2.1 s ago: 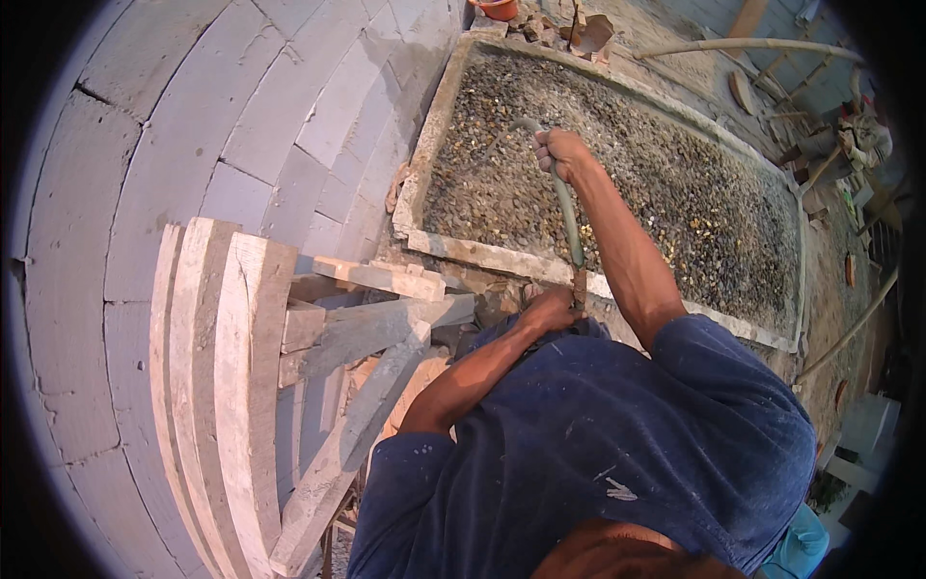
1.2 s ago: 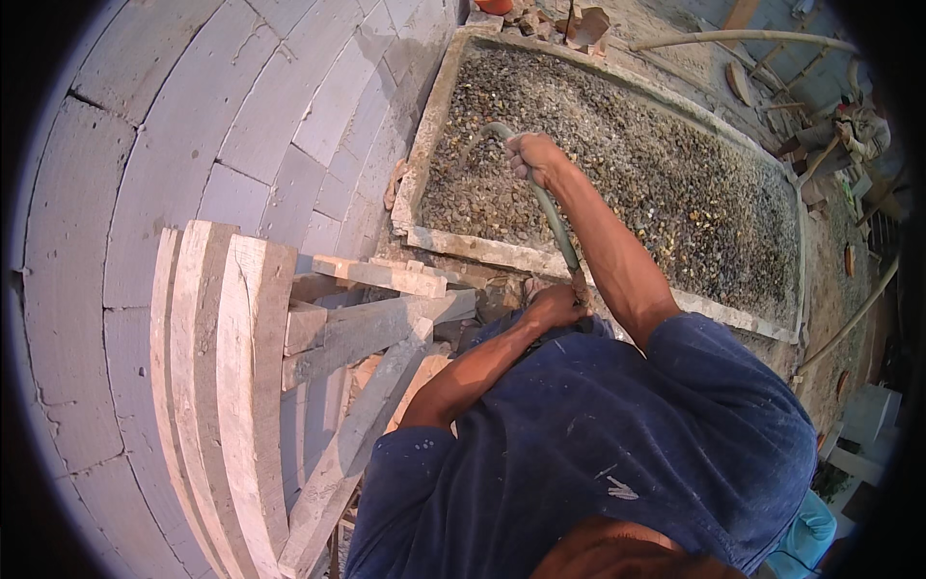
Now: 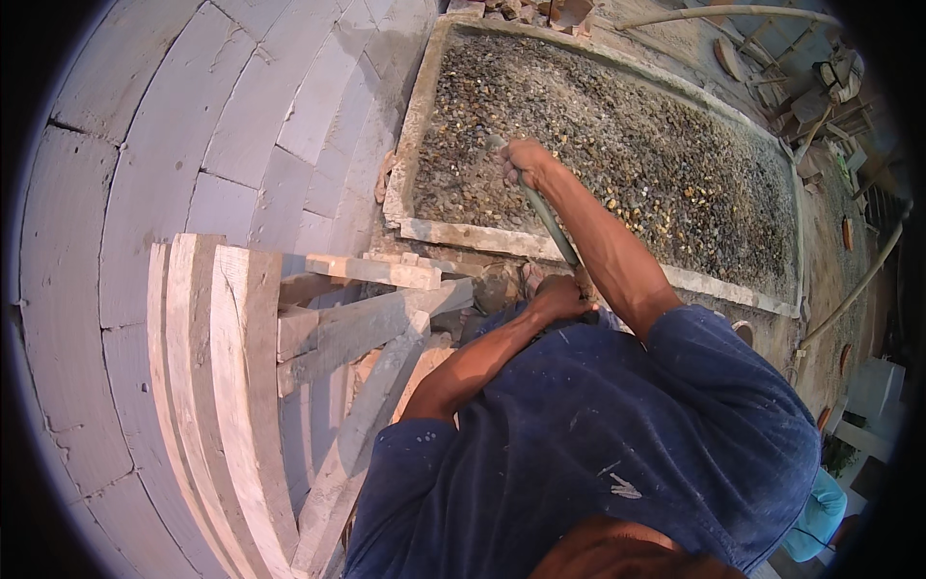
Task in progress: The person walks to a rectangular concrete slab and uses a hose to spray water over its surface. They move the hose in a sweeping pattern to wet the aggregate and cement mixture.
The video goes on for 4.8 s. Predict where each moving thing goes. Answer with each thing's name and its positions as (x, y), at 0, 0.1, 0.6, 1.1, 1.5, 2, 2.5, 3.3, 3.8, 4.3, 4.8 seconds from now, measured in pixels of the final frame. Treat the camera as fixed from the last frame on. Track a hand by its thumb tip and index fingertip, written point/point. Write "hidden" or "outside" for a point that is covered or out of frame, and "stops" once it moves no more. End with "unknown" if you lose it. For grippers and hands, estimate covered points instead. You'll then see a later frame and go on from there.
green garden hose: (554, 229) (556, 230) (566, 230) (564, 230) (569, 233) (577, 235) (578, 236) (574, 244) (573, 240) (582, 235) (584, 233)
left hand: (595, 305)/(574, 297) (597, 308)/(578, 300) (599, 309)/(580, 301) (600, 310)/(581, 303) (602, 312)/(584, 304) (600, 316)/(585, 306) (601, 317)/(583, 307) (602, 316)/(586, 306) (601, 314)/(585, 304) (596, 312)/(584, 300) (594, 312)/(593, 298)
right hand: (500, 150)/(496, 154) (508, 149)/(505, 154) (523, 141)/(521, 148) (518, 146)/(516, 151) (529, 152)/(528, 154) (549, 152)/(552, 152) (547, 149)/(546, 154) (519, 163)/(515, 167) (533, 146)/(531, 151) (553, 128)/(549, 129) (563, 123)/(557, 119)

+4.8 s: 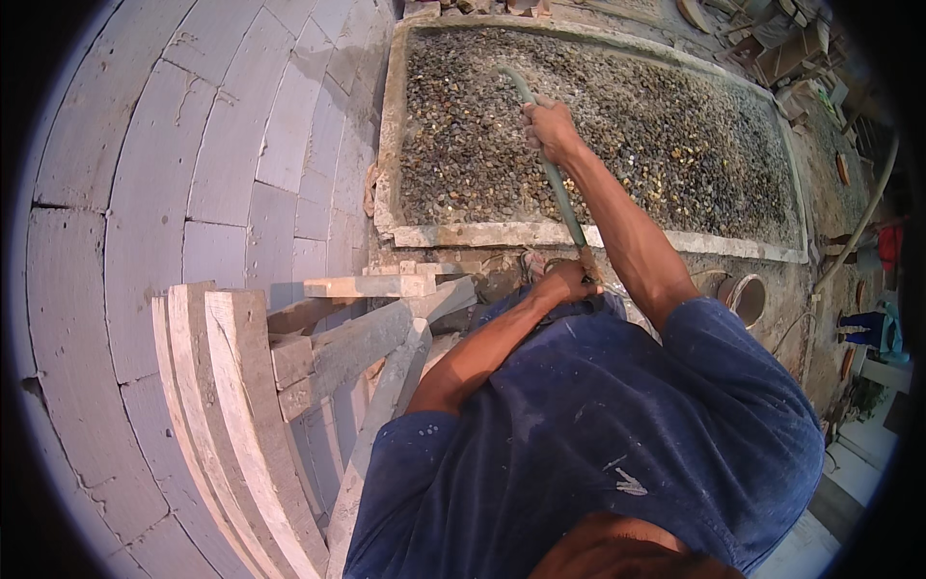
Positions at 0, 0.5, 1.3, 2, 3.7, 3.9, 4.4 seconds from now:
green garden hose: (569, 214) (580, 219) (571, 223) (583, 226) (584, 202) (590, 177) (615, 136)
left hand: (594, 291)/(591, 277) (604, 300)/(587, 286) (599, 303)/(591, 287) (600, 306)/(590, 291) (599, 285)/(589, 273) (612, 268)/(600, 260) (646, 241)/(637, 261)
right hand: (526, 108)/(521, 105) (548, 118)/(545, 123) (530, 127)/(529, 134) (556, 133)/(552, 137) (551, 88)/(547, 88) (558, 56)/(553, 53) outside/(556, 1)

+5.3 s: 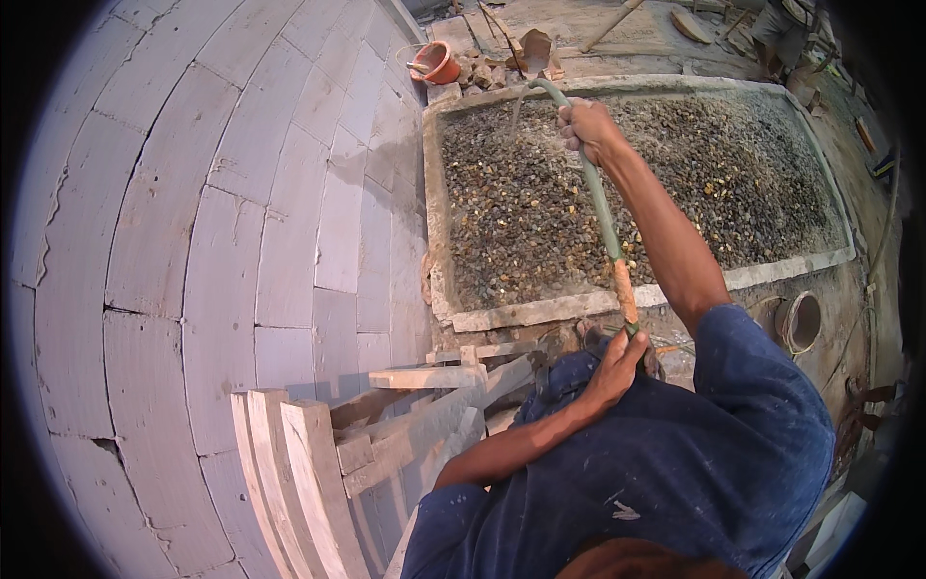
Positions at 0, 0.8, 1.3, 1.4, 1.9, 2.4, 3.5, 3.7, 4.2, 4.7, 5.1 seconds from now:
green garden hose: (608, 229) (617, 238) (627, 253) (633, 255) (615, 259) (624, 259) (617, 250) (616, 246) (620, 247) stops
left hand: (642, 334)/(646, 346) (646, 344)/(649, 361) (651, 356)/(652, 376) (654, 360)/(654, 380) (640, 367)/(641, 380) (644, 363)/(644, 375) (647, 349)/(646, 362) stops
right hand: (561, 111)/(558, 113) (581, 108)/(578, 110) (597, 119)/(595, 126) (601, 122)/(600, 130) (591, 143)/(590, 148) (606, 138)/(604, 147) (586, 113)/(583, 118) (586, 110)/(585, 110) (592, 116)/(592, 109) (593, 111)/(594, 102) (604, 121)/(605, 115)

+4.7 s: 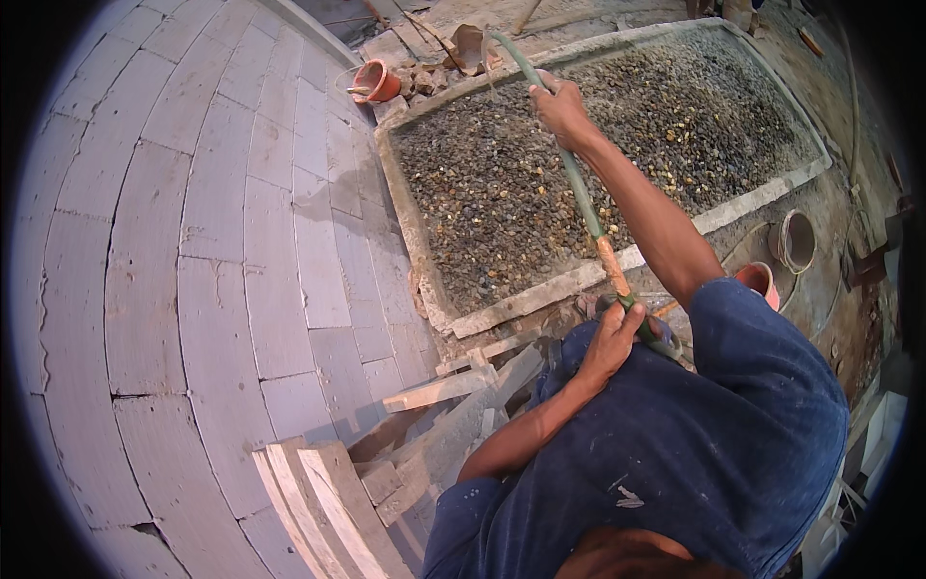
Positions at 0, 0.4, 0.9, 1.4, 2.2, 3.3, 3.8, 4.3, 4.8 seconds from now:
green garden hose: (587, 211) (595, 212) (601, 219) (614, 225) (618, 233) (631, 232) stops
left hand: (639, 300)/(650, 325) (643, 304)/(651, 327) (650, 311)/(659, 337) (657, 314)/(661, 339) (663, 325)/(668, 347) (671, 324)/(671, 344) (673, 322)/(673, 344) (671, 315)/(673, 335) (673, 320)/(671, 332)
right hand: (532, 88)/(531, 79) (545, 95)/(546, 90) (547, 107)/(545, 110) (570, 115)/(569, 119) (572, 131)/(571, 138) (593, 136)/(590, 141) (604, 133)/(601, 137) (593, 117)/(592, 119) (588, 118)/(587, 123)

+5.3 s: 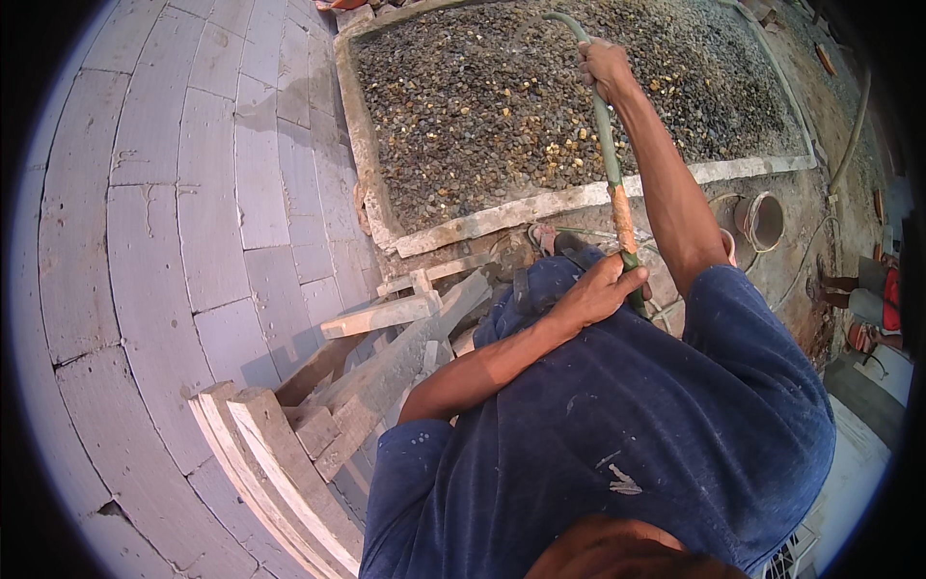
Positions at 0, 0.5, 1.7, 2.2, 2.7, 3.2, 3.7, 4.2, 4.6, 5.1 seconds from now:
green garden hose: (609, 159) (611, 159) (610, 158) (609, 162) (599, 156) (590, 148) (618, 138) (635, 135) (633, 155) (636, 184)
left hand: (646, 271)/(638, 282) (646, 267)/(641, 290) (646, 267)/(643, 289) (647, 275)/(645, 295) (646, 269)/(642, 288) (642, 257)/(639, 276) (656, 248)/(656, 268) (674, 245)/(671, 264) (671, 268)/(664, 279) (668, 292)/(664, 301)
right hand: (578, 43)/(574, 46) (584, 45)/(580, 48) (574, 36)/(570, 40) (566, 37)/(558, 37) (544, 16)/(538, 4) outside outside outside outside outside

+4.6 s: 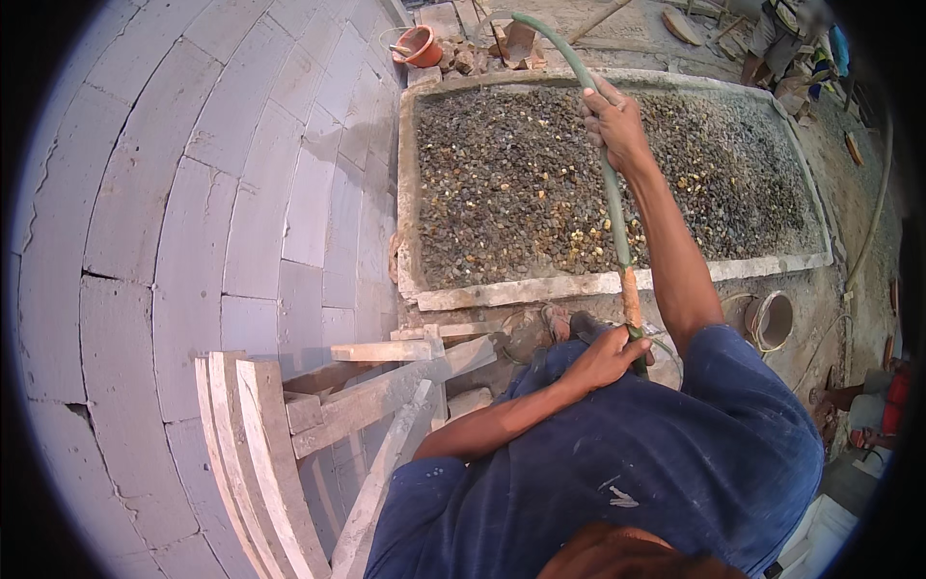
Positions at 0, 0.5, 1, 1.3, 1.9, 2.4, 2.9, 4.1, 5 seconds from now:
green garden hose: (621, 237) (616, 261) (621, 264) (628, 263) (649, 336) (663, 369) (637, 356) (656, 407) (643, 309)
left hand: (648, 343)/(642, 354) (641, 363)/(639, 373) (642, 366)/(641, 376) (648, 369)/(644, 374) (660, 434)/(654, 438) (676, 450)/(671, 451) (638, 417)/(632, 415) (574, 453)/(567, 454) (604, 400)/(598, 397)
right hand: (585, 92)/(581, 79) (581, 92)/(576, 73) (593, 95)/(587, 75) (593, 100)/(587, 91) (620, 184)/(612, 176) (608, 230)/(603, 232) (587, 228)/(579, 228) (663, 334)/(658, 328) (635, 190)/(620, 178)

